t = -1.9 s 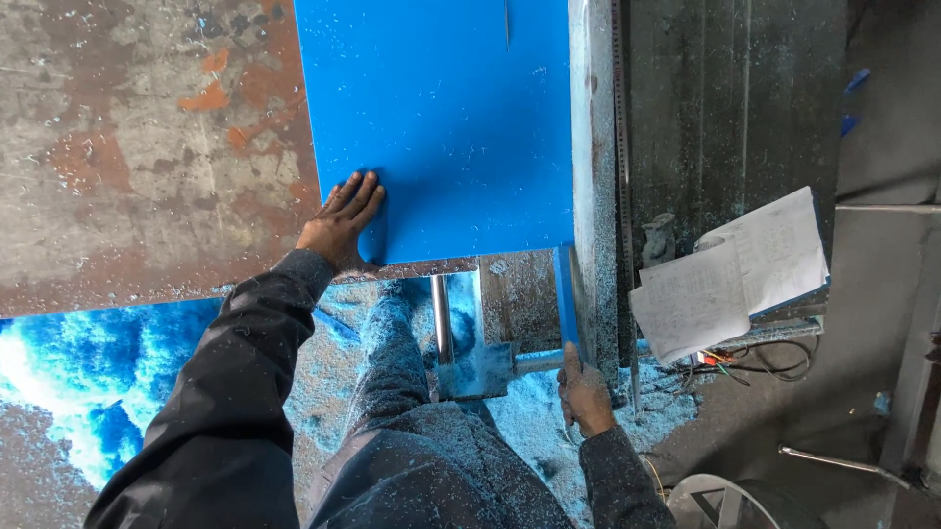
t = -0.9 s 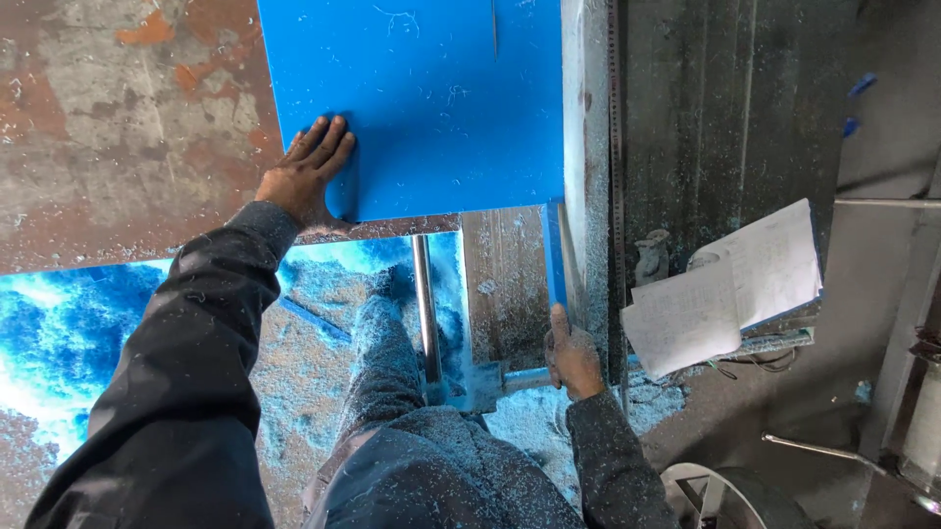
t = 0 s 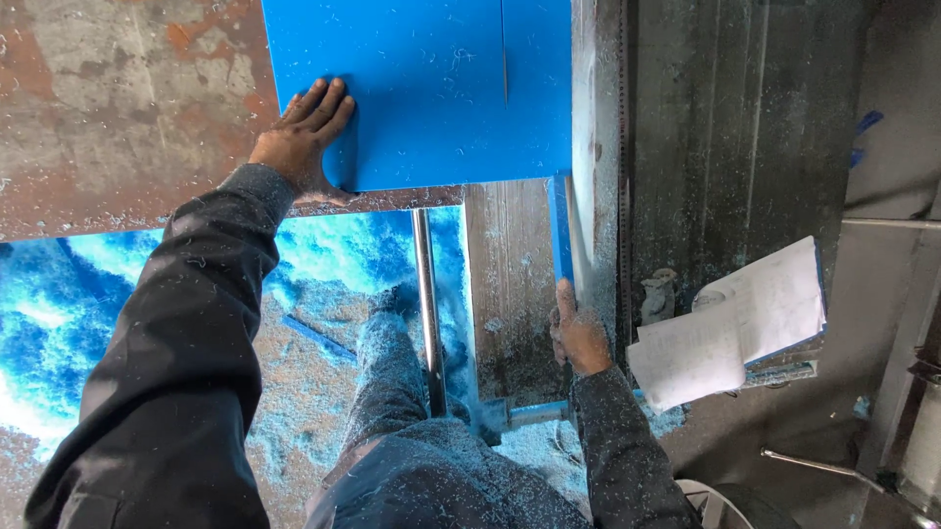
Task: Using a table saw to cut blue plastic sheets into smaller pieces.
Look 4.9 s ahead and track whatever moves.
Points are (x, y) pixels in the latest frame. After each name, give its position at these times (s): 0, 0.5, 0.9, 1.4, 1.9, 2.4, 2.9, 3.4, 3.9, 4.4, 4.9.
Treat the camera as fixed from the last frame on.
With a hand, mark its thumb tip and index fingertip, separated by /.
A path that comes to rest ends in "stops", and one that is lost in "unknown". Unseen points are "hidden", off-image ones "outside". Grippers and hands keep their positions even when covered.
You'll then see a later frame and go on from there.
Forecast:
blue plastic sheet: (422, 88) (421, 58) (393, 33) (390, 15) (397, 44) (401, 104) (402, 108) (402, 108) (402, 108) (410, 110) (403, 176)
blue push stick: (562, 240) (566, 207) (571, 160) (617, 63) (615, 270) (530, 336) (523, 353) (518, 353) (521, 357) (537, 376) (530, 374)
rusty sliding saw table: (154, 103) (159, 72) (155, 41) (133, 13) (118, 52) (106, 133) (65, 154) (65, 154) (65, 154) (137, 132) (119, 202)
narrow blue plastic strip: hidden hidden (545, 31) outside hidden hidden hidden hidden hidden hidden hidden
left hand: (348, 210)/(351, 102) (345, 176)/(350, 64) (346, 146)/(350, 28) (350, 128)/(338, 20) (350, 152)/(339, 91) (358, 212)/(351, 161) (415, 462)/(438, 383) (408, 333)/(401, 309) (362, 219)/(373, 231) (325, 176)/(350, 158) (330, 264)/(350, 246)
right hand: (560, 285)/(557, 325) (567, 253)/(561, 294) (576, 203)/(568, 248) (622, 113)/(604, 167) (617, 305)/(592, 336) (539, 379)/(530, 406) (526, 399)/(523, 418) (518, 399)/(513, 419) (520, 406)/(510, 422) (533, 427)/(523, 440) (533, 420)/(525, 437)

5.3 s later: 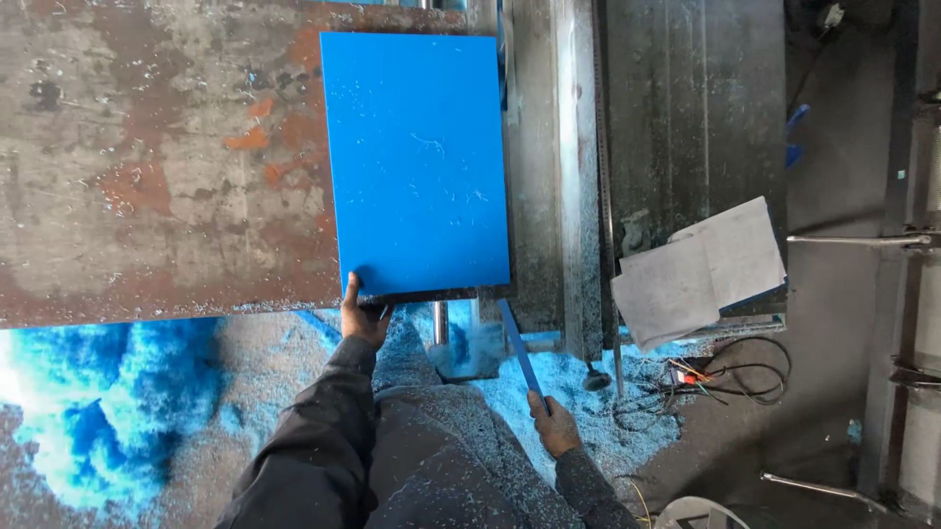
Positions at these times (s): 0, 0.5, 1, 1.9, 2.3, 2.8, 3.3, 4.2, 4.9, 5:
blue plastic sheet: (416, 162) (425, 223) (427, 195) (456, 167) (458, 165) (450, 184) (449, 183) (445, 172) (448, 156) (447, 154)
blue push stick: (522, 356) (515, 387) (519, 378) (508, 362) (518, 360) (536, 366) (534, 363) (534, 358) stops
rusty sliding saw table: (191, 162) (197, 184) (197, 184) (197, 184) (197, 184) (197, 184) (197, 184) (196, 170) (207, 149) (207, 147)
left hand: (347, 277)/(371, 274) (341, 261)/(325, 255) (369, 211)/(339, 196) (406, 196)/(375, 175) (403, 195)/(379, 173) (391, 315)/(402, 258) (395, 318)/(413, 256) (415, 322)/(414, 247) (416, 310)/(415, 235) (416, 309)/(415, 235)
right hand: (532, 397)/(534, 415) (538, 431)/(545, 447) (532, 424)/(539, 444) (523, 404)/(526, 429) (530, 404)/(529, 427) (544, 410)/(535, 437) (540, 405)/(533, 435) (541, 400)/(537, 434) stops

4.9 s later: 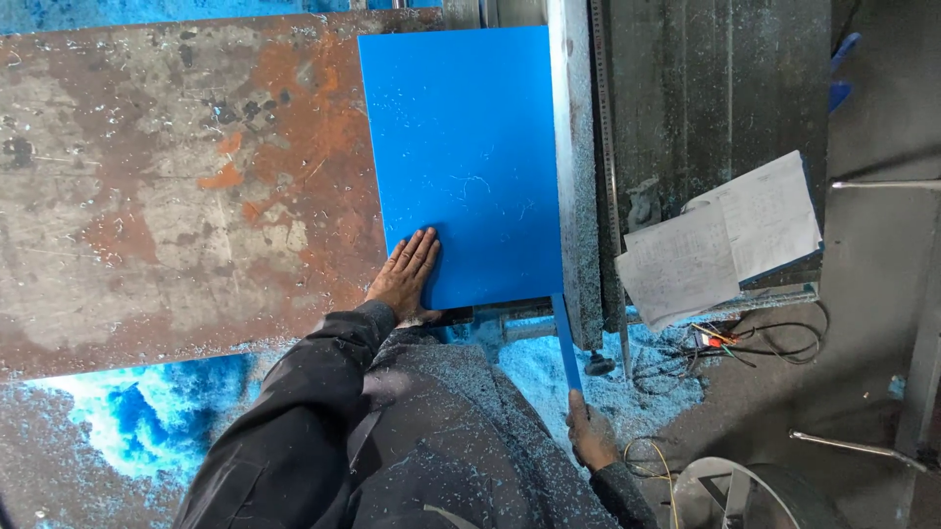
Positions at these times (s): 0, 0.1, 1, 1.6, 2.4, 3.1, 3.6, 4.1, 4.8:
blue plastic sheet: (465, 165) (464, 162) (461, 153) (459, 150) (449, 121) (446, 93) (444, 64) (446, 50) (442, 37)
blue push stick: (568, 350) (566, 349) (567, 338) (565, 320) (554, 268) (552, 229) (550, 196) (549, 174) (547, 147)
rusty sliding saw table: (213, 185) (213, 184) (213, 179) (218, 180) (222, 148) (226, 119) (225, 93) (226, 80) (234, 64)
left hand: (444, 320)/(436, 244) (444, 319)/(436, 243) (441, 309)/(434, 232) (439, 293)/(429, 216) (429, 248)/(419, 164) (427, 211)/(417, 125) (424, 181)/(411, 92) (423, 163)/(410, 69) (418, 139)/(405, 40)
right hand: (575, 394)/(571, 426) (575, 394)/(572, 425) (574, 383)/(573, 419) (568, 364)/(565, 401) (558, 309)/(557, 348) (556, 270)/(555, 309) (552, 236)/(551, 276) (551, 213)/(552, 255) (547, 187)/(548, 230)

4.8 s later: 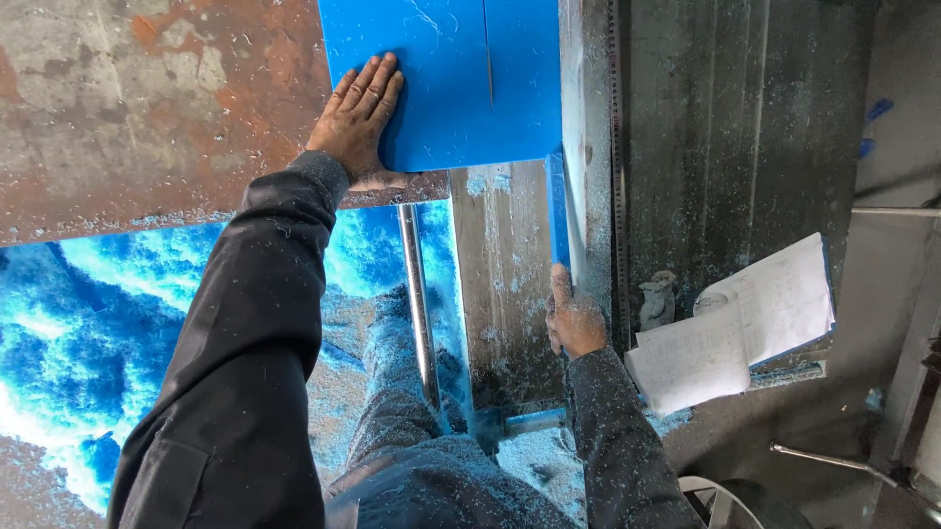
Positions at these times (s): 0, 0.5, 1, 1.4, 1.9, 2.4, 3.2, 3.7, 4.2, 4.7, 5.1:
blue plastic sheet: (445, 81) (443, 63) (419, 44) (402, 66) (396, 92) (404, 134) (401, 292) (403, 324) (461, 260) (483, 228) (485, 209)
blue push stick: (559, 220) (559, 196) (577, 94) (616, 230) (577, 329) (557, 373) (530, 462) (487, 471) (510, 428) (518, 409) (521, 397)
rusty sliding saw table: (174, 107) (175, 95) (169, 76) (161, 78) (160, 87) (160, 119) (137, 218) (161, 194) stops
narrow blue plastic strip: hidden (525, 61) outside hidden hidden hidden hidden hidden hidden hidden hidden
left hand: (409, 190)/(398, 75) (406, 161)/(393, 47) (414, 129)/(393, 9) (403, 170)/(378, 64) (409, 211)/(383, 123) (417, 268)/(396, 191) (425, 425)/(404, 366) (361, 364)/(331, 335) (430, 303)/(403, 263) (452, 270)/(421, 232) (453, 250)/(422, 212)
right hand: (556, 270)/(552, 312) (557, 247)/(555, 288) (585, 144)/(578, 197) (613, 279)/(591, 318) (585, 385)/(568, 411) (567, 432)/(553, 457) (542, 519)/outside (511, 518)/outside (521, 471)/(528, 498) (526, 449)/(527, 485) (530, 439)/(530, 472)

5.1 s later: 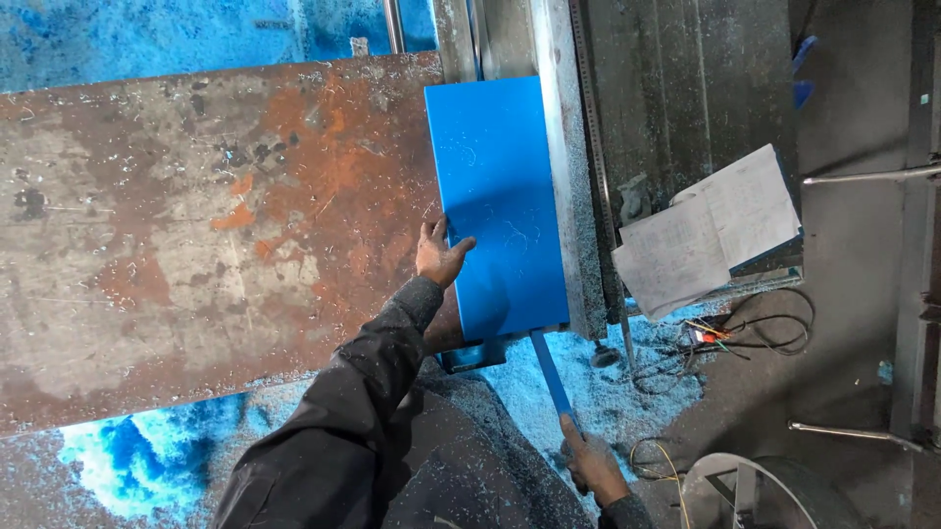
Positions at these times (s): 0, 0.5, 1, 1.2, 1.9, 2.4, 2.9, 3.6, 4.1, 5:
blue plastic sheet: (497, 206) (494, 187) (485, 220) (487, 215) (482, 208) (481, 208) (481, 194) (473, 176) (468, 155) (467, 114)
blue push stick: (553, 381) (558, 369) (559, 383) (558, 385) (553, 386) (554, 383) (554, 373) (546, 355) (543, 334) (542, 290)
rusty sliding saw table: (232, 231) (232, 231) (232, 231) (232, 231) (232, 231) (204, 243) (206, 233) (202, 219) (198, 205) (204, 179)
left hand: (472, 243)/(442, 217) (465, 284)/(443, 235) (472, 353)/(455, 286) (471, 356)/(455, 287) (457, 347)/(452, 284) (455, 340)/(451, 284) (457, 340)/(451, 276) (449, 316)/(444, 255) (453, 303)/(422, 237) (454, 266)/(421, 202)
right hand: (566, 419)/(571, 456) (573, 415)/(572, 448) (573, 428)/(569, 459) (573, 433)/(569, 462) (568, 432)/(565, 461) (569, 427)/(567, 460) (568, 418)/(566, 453) (558, 399)/(556, 433) (556, 374)/(555, 411) (554, 329)/(559, 368)

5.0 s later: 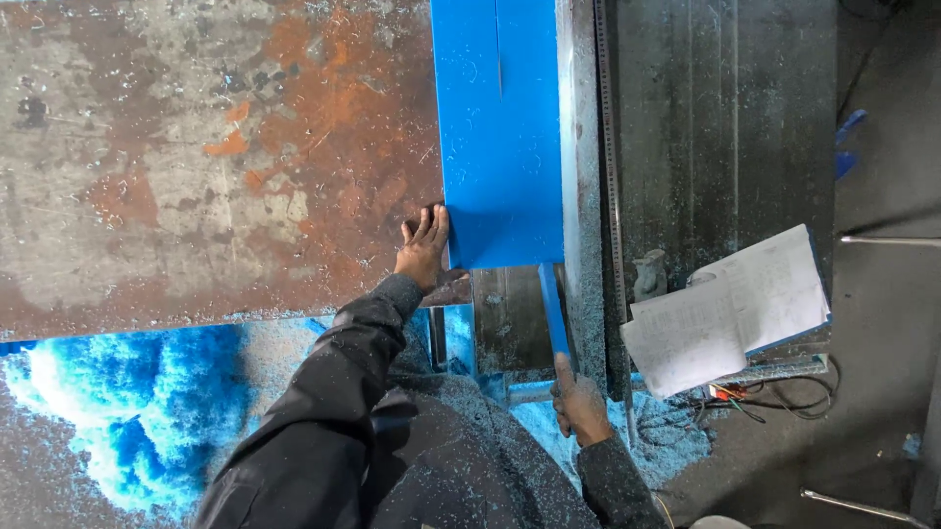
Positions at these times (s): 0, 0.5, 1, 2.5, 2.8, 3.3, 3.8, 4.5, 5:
blue plastic sheet: (500, 129) (496, 110) (499, 86) (467, 21) (416, 12) (408, 15) (423, 198) (527, 363) (539, 362)
blue push stick: (554, 316) (554, 278) (557, 243) (554, 107) (576, 53) (583, 282) (507, 282) (629, 412) (646, 414)
rusty sliding saw table: (231, 162) (239, 143) (251, 116) (272, 77) (253, 129) stops
narrow blue plastic strip: hidden hidden hidden (531, 3) outside outside hidden hidden hidden
left hand: (467, 278)/(442, 211) (466, 245)/(442, 176) (471, 215)/(442, 141) (449, 76)/(448, 20) (386, 68)/(381, 8) (427, 111)/(363, 55) (453, 324)/(392, 268) (527, 409)/(502, 373) (547, 419)/(505, 371)
right hand: (561, 357)/(562, 397) (561, 315)/(558, 354) (563, 278)/(560, 316) (560, 128)/(559, 173) (590, 86)/(579, 138) (587, 324)/(565, 351) (486, 349)/(497, 340) (584, 473)/(586, 452) (605, 469)/(604, 448)

